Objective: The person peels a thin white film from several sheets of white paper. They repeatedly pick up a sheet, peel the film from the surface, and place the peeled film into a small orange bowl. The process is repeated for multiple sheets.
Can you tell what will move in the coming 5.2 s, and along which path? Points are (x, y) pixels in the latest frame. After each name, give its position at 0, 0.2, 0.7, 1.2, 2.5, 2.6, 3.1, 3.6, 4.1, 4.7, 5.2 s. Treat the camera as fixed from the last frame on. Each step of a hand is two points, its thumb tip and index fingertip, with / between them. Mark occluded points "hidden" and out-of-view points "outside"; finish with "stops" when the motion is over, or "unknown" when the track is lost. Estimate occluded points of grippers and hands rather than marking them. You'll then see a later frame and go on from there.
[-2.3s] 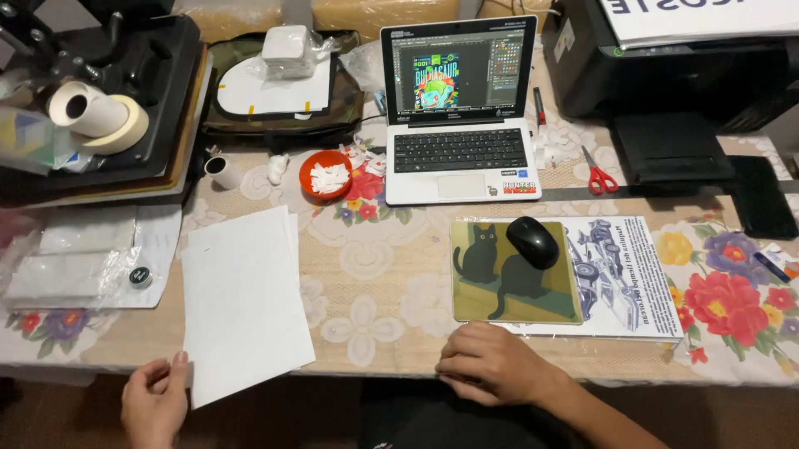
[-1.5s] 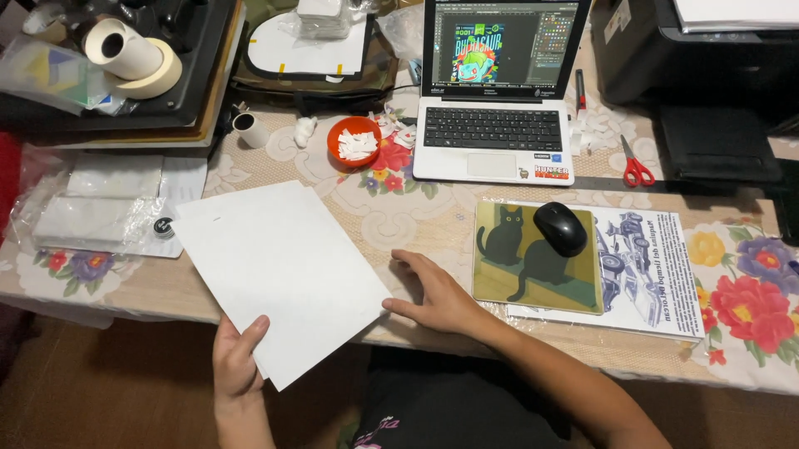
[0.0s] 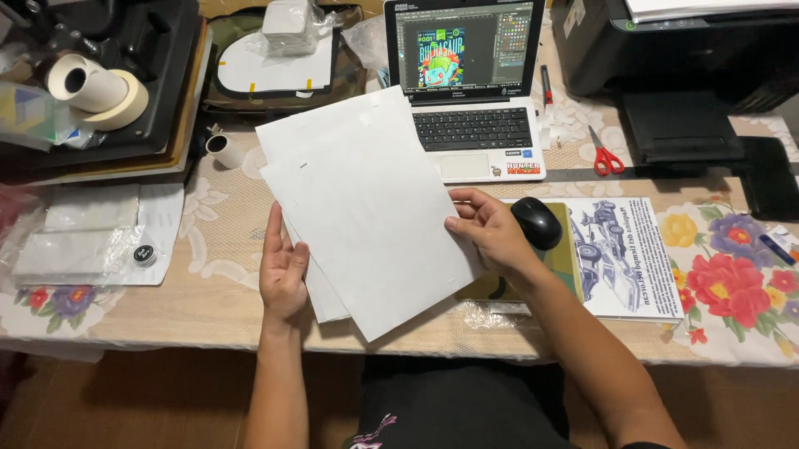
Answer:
single white paper sheet: (372, 231) (379, 203) (420, 174) (408, 226) (401, 255) (400, 252) (392, 257) (381, 280) (404, 242) (422, 228) (438, 219)
stack of white paper sheets: (335, 187) (291, 224) (239, 280) (242, 261) stops
small translucent film piece: hidden hidden hidden hidden hidden hidden (467, 226) (457, 269) (472, 212) hidden hidden
small translucent film piece: (303, 165) (321, 135) (366, 77) (389, 129) (428, 193) (424, 190) hidden hidden hidden hidden hidden
left hand: (297, 244)/(268, 206) (263, 252)/(235, 216) (186, 285)/(179, 257) (359, 200)/(361, 177) (399, 195)/(409, 194) (395, 193)/(405, 191) (395, 210)/(403, 210) (389, 253)/(396, 249) (416, 207)/(401, 204) (430, 189)/(404, 205) (486, 212)/(479, 208)
right hand: (448, 221)/(444, 195) (468, 218)/(466, 191) (502, 212)/(507, 182) (460, 271)/(468, 251) (482, 210)/(477, 216) (481, 209)/(476, 215) (478, 229)/(471, 225) (459, 268)/(463, 268) (475, 214)/(477, 212) (488, 228)/(494, 224) (498, 237)/(500, 230)

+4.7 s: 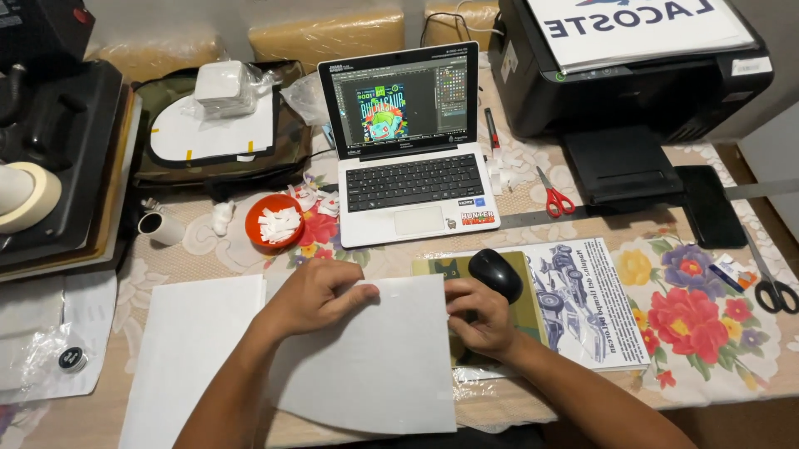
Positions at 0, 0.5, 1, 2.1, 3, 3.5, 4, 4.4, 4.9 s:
single white paper sheet: (362, 353) (374, 350) (366, 354) (411, 384) (240, 356) (216, 368) stops
small translucent film piece: hidden hidden hidden hidden (448, 290) (403, 267) (393, 252) (403, 251) (424, 236)
left hand: (375, 286)/(350, 302) (433, 315)/(427, 307) (425, 311)/(418, 308) (464, 315)/(459, 316) (284, 283)/(280, 263) (401, 272)/(402, 266) (383, 250)/(383, 246) (391, 263)/(388, 245) (316, 209)/(319, 207)
right hand: (442, 316)/(448, 310) (451, 332)/(453, 323) (441, 329)/(440, 312) (446, 340)/(452, 335) (457, 280)/(446, 296) (407, 249)/(403, 281) (394, 283)/(411, 240) (409, 250)/(419, 235) (424, 239)/(437, 224)

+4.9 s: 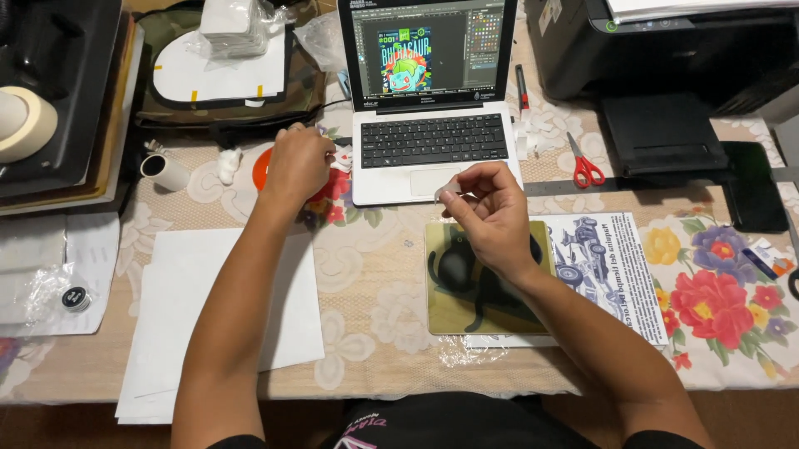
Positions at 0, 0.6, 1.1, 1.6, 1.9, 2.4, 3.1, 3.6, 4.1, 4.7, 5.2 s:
small translucent film piece: (446, 191) (448, 190) (439, 191) (451, 189) (454, 189) (458, 189) (466, 190) (459, 193) (461, 190) (468, 186) (467, 187)
narrow white backing strip: hidden hidden (403, 157) (439, 187) (444, 188) (449, 184) (456, 182) (449, 192) (451, 194) (462, 191) (467, 183)
left hand: (327, 162)/(330, 159) (337, 153)/(336, 164) (387, 170)/(393, 165) (423, 198)/(430, 195) (425, 196)/(431, 196) (429, 197)/(437, 198) (438, 205)/(450, 201) (440, 209)/(444, 205) (440, 201)/(441, 195) (454, 205)/(451, 192) (452, 194)/(458, 187)
right hand: (446, 194)/(461, 179) (447, 195)/(462, 179) (434, 200)/(455, 177) (435, 202)/(462, 171) (441, 201)/(464, 168) (445, 199)/(468, 166) (448, 199)/(476, 170) (442, 206)/(467, 158) (460, 197)/(488, 173) (466, 190)/(478, 190) (464, 194)/(476, 193)

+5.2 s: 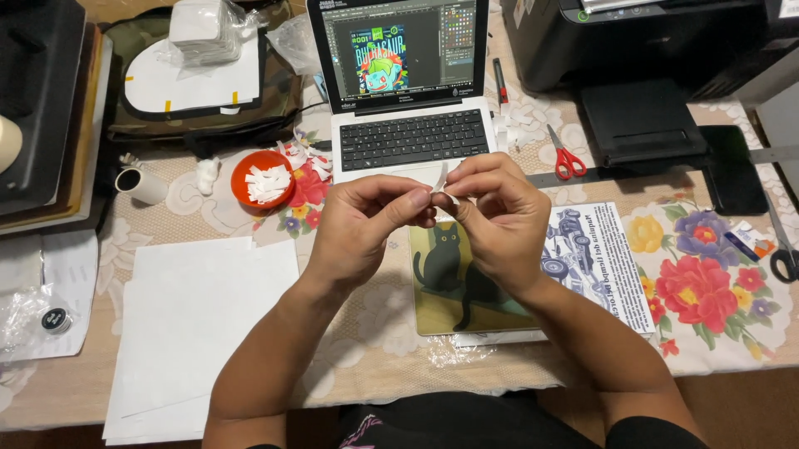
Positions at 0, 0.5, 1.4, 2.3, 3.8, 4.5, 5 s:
small translucent film piece: (441, 185) (445, 184) (441, 190) (450, 191) (439, 201) (436, 216) (322, 190)
narrow white backing strip: (441, 181) (445, 181) (442, 194) (451, 195) (435, 201) (433, 216) (321, 190)
left hand: (425, 193)/(432, 185) (426, 194)/(429, 184) (427, 192)/(433, 192) (434, 195)/(442, 197) (442, 217)/(441, 207) (433, 225)/(429, 219) (292, 162)/(288, 155)
right hand: (438, 192)/(451, 191) (438, 190)/(452, 190) (439, 197)/(447, 194) (444, 206)/(450, 202) (453, 199)/(464, 176) (446, 207)/(458, 173) (479, 162)/(473, 135)

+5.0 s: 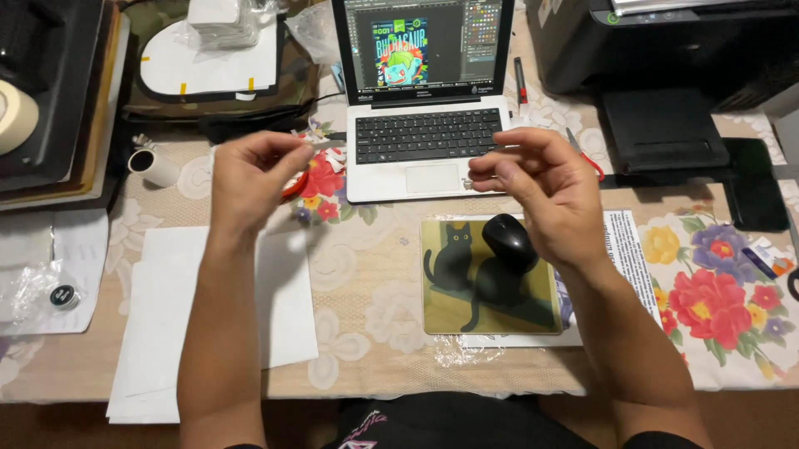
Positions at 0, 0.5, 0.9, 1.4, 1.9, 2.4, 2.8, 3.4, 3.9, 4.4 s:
single white paper sheet: (268, 312) (268, 312) (268, 312) (236, 317) (291, 256) (406, 266) (440, 281) (400, 273) (393, 278) (358, 251)
small translucent film piece: (338, 183) (278, 166) hidden hidden hidden hidden hidden hidden hidden hidden
narrow white backing strip: (337, 183) (278, 166) hidden hidden hidden hidden hidden hidden hidden hidden
small translucent film piece: hidden hidden hidden hidden (293, 208) (422, 217) (435, 219) (453, 222) (467, 224) (469, 263)
left hand: (310, 153)/(307, 145) (274, 163)/(275, 155) (264, 258)/(257, 226) (268, 287)/(258, 248) (284, 215)/(290, 192) (417, 232)/(425, 195) (442, 253)/(449, 195) (431, 257)/(450, 213) (431, 257)/(448, 215) (449, 282)/(448, 293)
right hand: (504, 164)/(499, 135) (478, 188)/(472, 166) (454, 220)/(446, 201) (435, 283)/(439, 252) (402, 287)/(389, 232) (429, 235)/(437, 205) (453, 222)/(453, 216) (462, 215)/(458, 215) (471, 209)/(477, 216) (475, 245)/(488, 260)

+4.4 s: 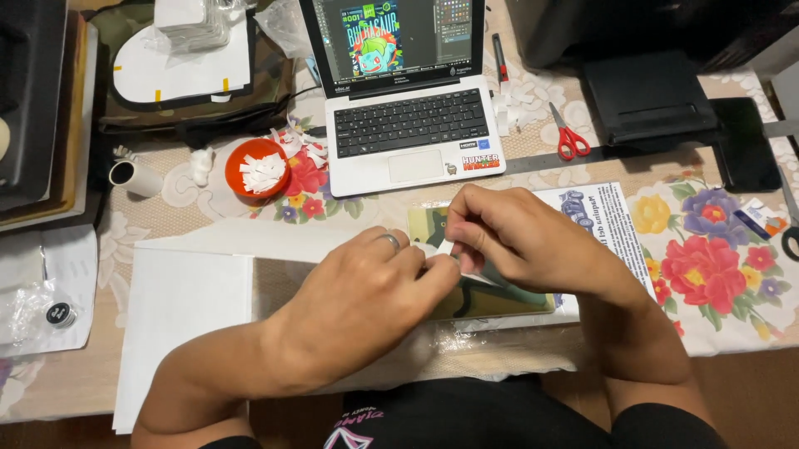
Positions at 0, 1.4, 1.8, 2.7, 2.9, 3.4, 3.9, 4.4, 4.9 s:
single white paper sheet: (306, 247) (326, 287) stops
small translucent film piece: (446, 248) (454, 177) (454, 207) (450, 215) (453, 212) (455, 215) (462, 212) stops
left hand: (426, 270)/(426, 280) (359, 236)/(357, 212) (308, 197)/(308, 183) (277, 154)/(285, 154) (269, 154)/(277, 154) (275, 147)/(280, 145) (293, 129)/(294, 124) (274, 153)/(282, 140) (279, 154)/(288, 148)
right hand: (451, 230)/(465, 244) (475, 166)/(453, 156) (468, 191)/(451, 191) (456, 228)/(443, 207) (456, 220)/(445, 205) (457, 217)/(448, 196) (461, 213)/(461, 207) stops

